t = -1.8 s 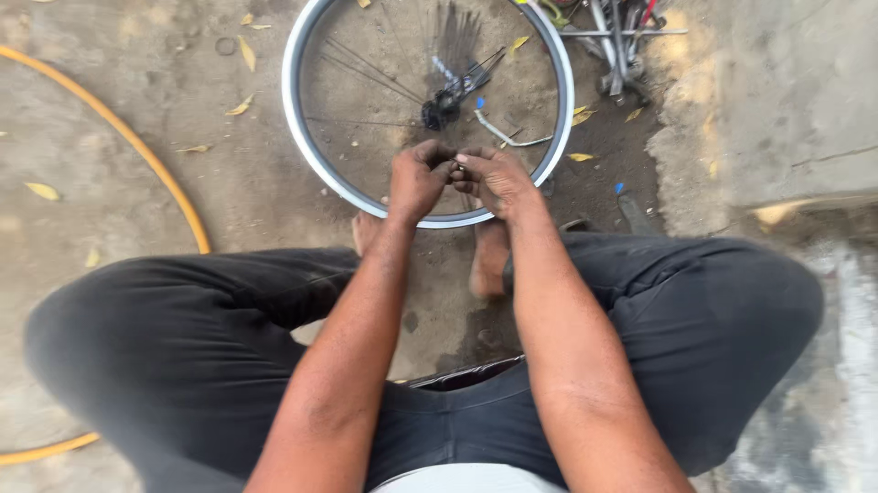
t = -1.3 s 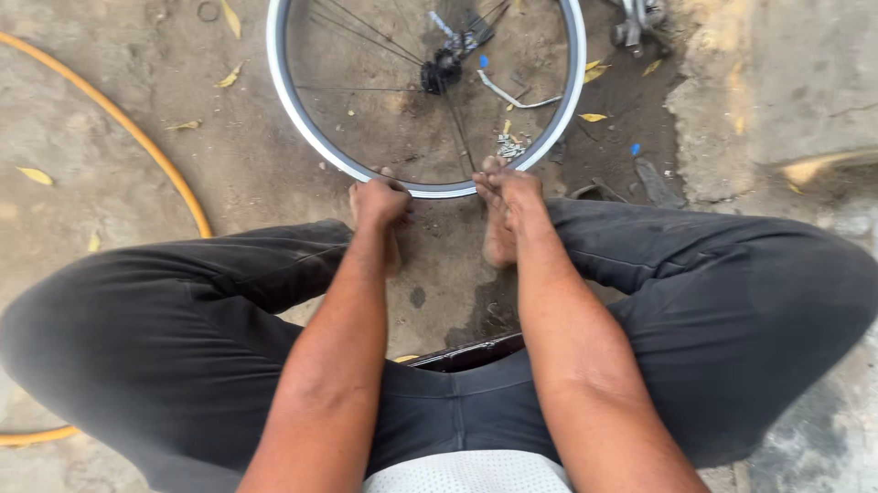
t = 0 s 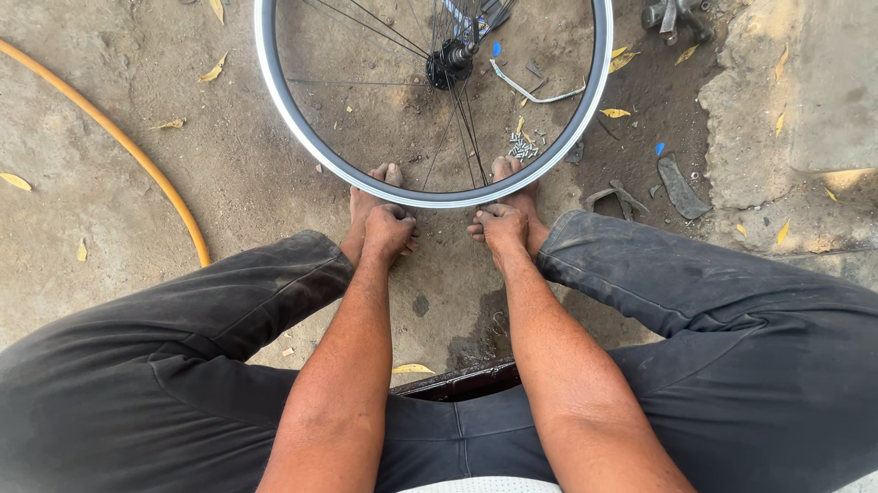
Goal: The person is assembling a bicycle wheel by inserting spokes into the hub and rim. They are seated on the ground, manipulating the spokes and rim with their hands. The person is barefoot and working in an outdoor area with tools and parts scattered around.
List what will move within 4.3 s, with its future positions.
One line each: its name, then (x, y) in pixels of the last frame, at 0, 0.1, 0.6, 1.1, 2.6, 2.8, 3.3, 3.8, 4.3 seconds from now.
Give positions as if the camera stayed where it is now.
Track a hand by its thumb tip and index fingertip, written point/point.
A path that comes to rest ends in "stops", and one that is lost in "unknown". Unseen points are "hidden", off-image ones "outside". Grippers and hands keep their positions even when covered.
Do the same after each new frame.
left hand: (412, 219)/(413, 223) (412, 218)/(413, 221) (416, 218)/(415, 221) (416, 221)/(415, 223) (415, 212)/(415, 217) (415, 213)/(414, 218) (415, 209)/(415, 215) (402, 181)/(391, 174) (409, 206)/(379, 168)

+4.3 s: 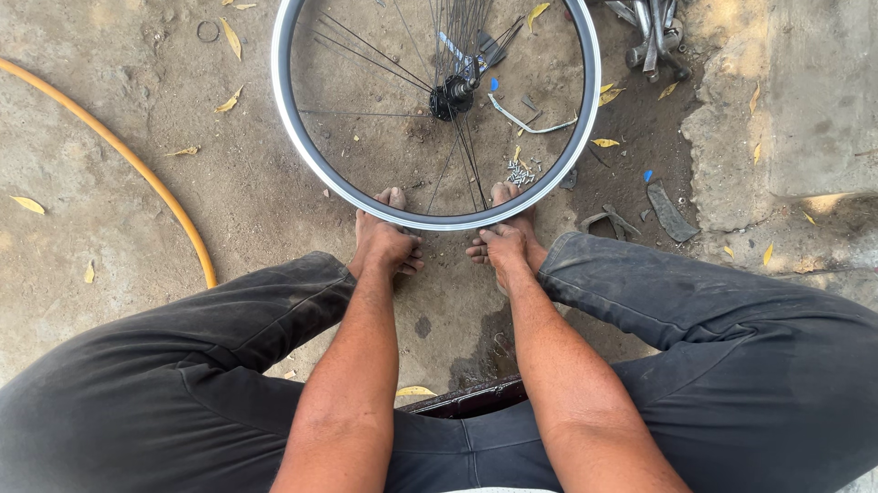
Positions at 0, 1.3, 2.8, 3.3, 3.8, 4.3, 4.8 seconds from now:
bicycle wheel with silver rim, black hub and spokes: (436, 78) (434, 78) (431, 75) (425, 118) (418, 131) (421, 113) (423, 117)
left hand: (415, 231)/(386, 196) (409, 213)/(390, 188) (413, 240)/(408, 210) (414, 268)/(406, 252) (414, 214)/(411, 204) (451, 148)/(451, 138) (431, 157)/(433, 143)
right hand: (480, 232)/(477, 234) (482, 234)/(480, 231) (462, 205)/(471, 199) (456, 244)/(468, 239) (448, 254)/(460, 251) (455, 248)/(469, 244) (453, 222)/(467, 220)

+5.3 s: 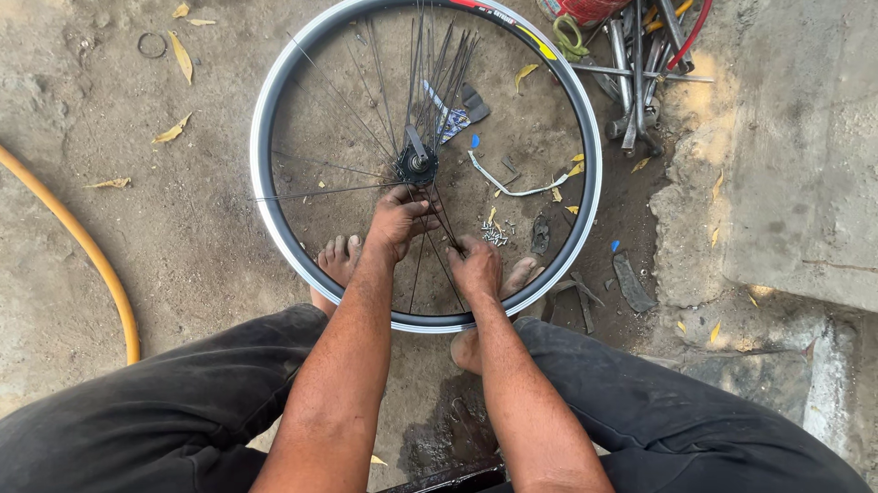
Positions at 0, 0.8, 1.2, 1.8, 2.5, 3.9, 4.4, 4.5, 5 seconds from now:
left hand: (424, 202)/(425, 190) (425, 200)/(425, 188) (424, 201)/(426, 191) (423, 201)/(426, 190) (421, 203)/(424, 192) (477, 237)/(479, 240) stops
right hand: (448, 252)/(456, 243) (479, 196)/(478, 189) (454, 139)/(449, 126) (455, 137)/(455, 125) (490, 220)/(497, 214) (484, 240)/(491, 221) (493, 232)/(497, 227) (491, 232)/(491, 227) (503, 214)/(505, 209)

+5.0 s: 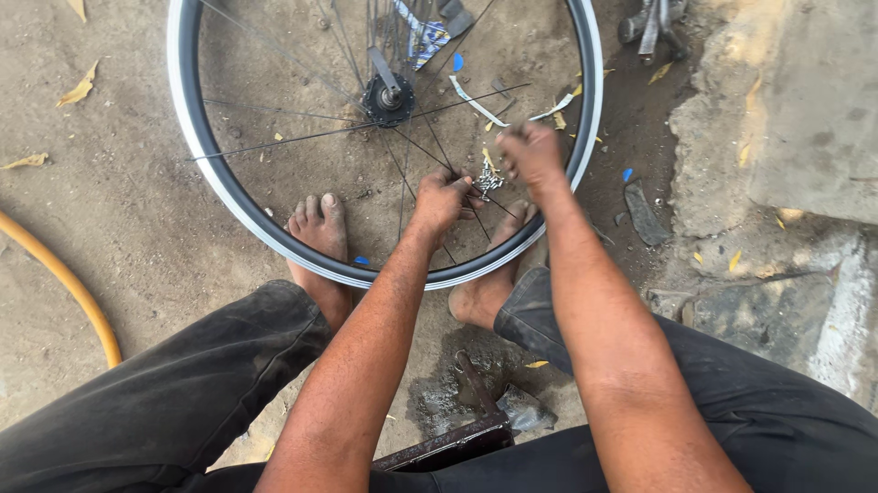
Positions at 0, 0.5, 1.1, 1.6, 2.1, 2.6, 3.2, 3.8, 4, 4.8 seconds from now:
bicycle wheel with silver rim, black hub and spokes: (387, 86) (386, 92) (377, 107) (377, 119) stops
right hand: (499, 142)/(501, 135) outside/(695, 46) (573, 169)/(580, 180) (561, 148)/(565, 155) (558, 139)/(564, 149) (562, 136)/(564, 148) (562, 135)/(564, 148) (570, 120)/(574, 143) (565, 122)/(568, 145) (563, 125)/(565, 147)

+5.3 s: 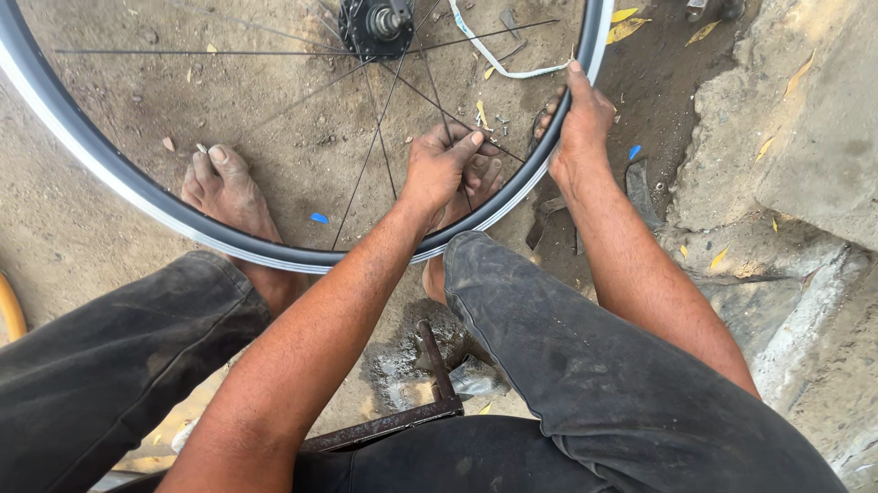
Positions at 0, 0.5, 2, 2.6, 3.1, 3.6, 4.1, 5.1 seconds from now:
bicycle wheel with silver rim, black hub and spokes: (336, 23) (339, 13) (351, 2) (345, 3) (341, 5) (330, 21) (329, 13) (331, 28)
left hand: (478, 133)/(478, 139) (478, 131)/(479, 139) (477, 169)/(473, 182) (475, 168)/(471, 185) (471, 171)/(465, 188) (473, 174)/(463, 187) (472, 169)/(462, 187) (474, 166)/(463, 185)
right hand: (572, 64)/(564, 90) (585, 112)/(568, 116) (545, 166)/(534, 172) (547, 156)/(538, 178) (545, 170)/(534, 189) (513, 252)/(506, 243) (487, 235)/(484, 228) (478, 227)/(482, 225)

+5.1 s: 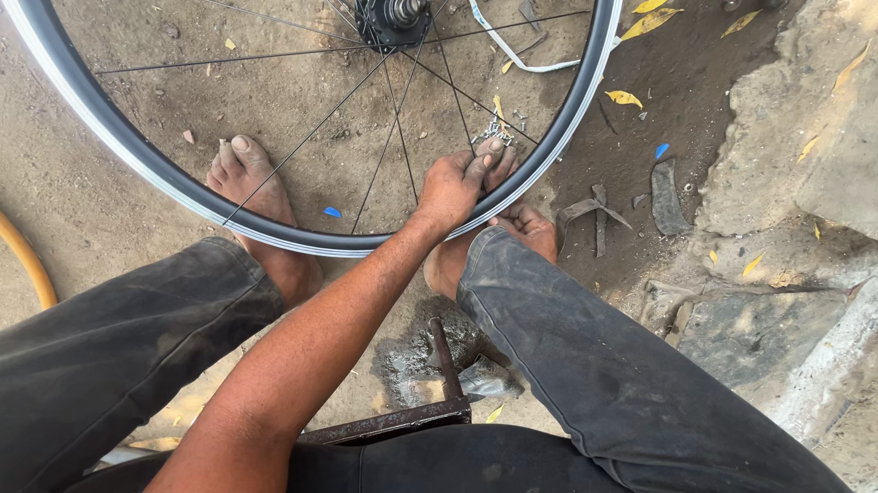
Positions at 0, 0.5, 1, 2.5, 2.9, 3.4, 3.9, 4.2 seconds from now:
bicycle wheel with silver rim, black hub and spokes: (346, 16) (344, 10) (341, 5) (338, 18) outside outside outside outside
left hand: (487, 157)/(476, 177) (486, 159)/(479, 183) (486, 159)/(479, 179) (473, 219)/(467, 202) (515, 189)/(509, 175) (539, 222)/(528, 186) (529, 227)/(515, 200) (536, 243)/(523, 212)
right hand: (490, 219)/(494, 217) (492, 220)/(494, 224) (492, 219)/(494, 221) (536, 221)/(542, 214) (529, 213)/(543, 196) (490, 137)/(521, 83) (522, 158)/(536, 138) (539, 121)/(556, 92)

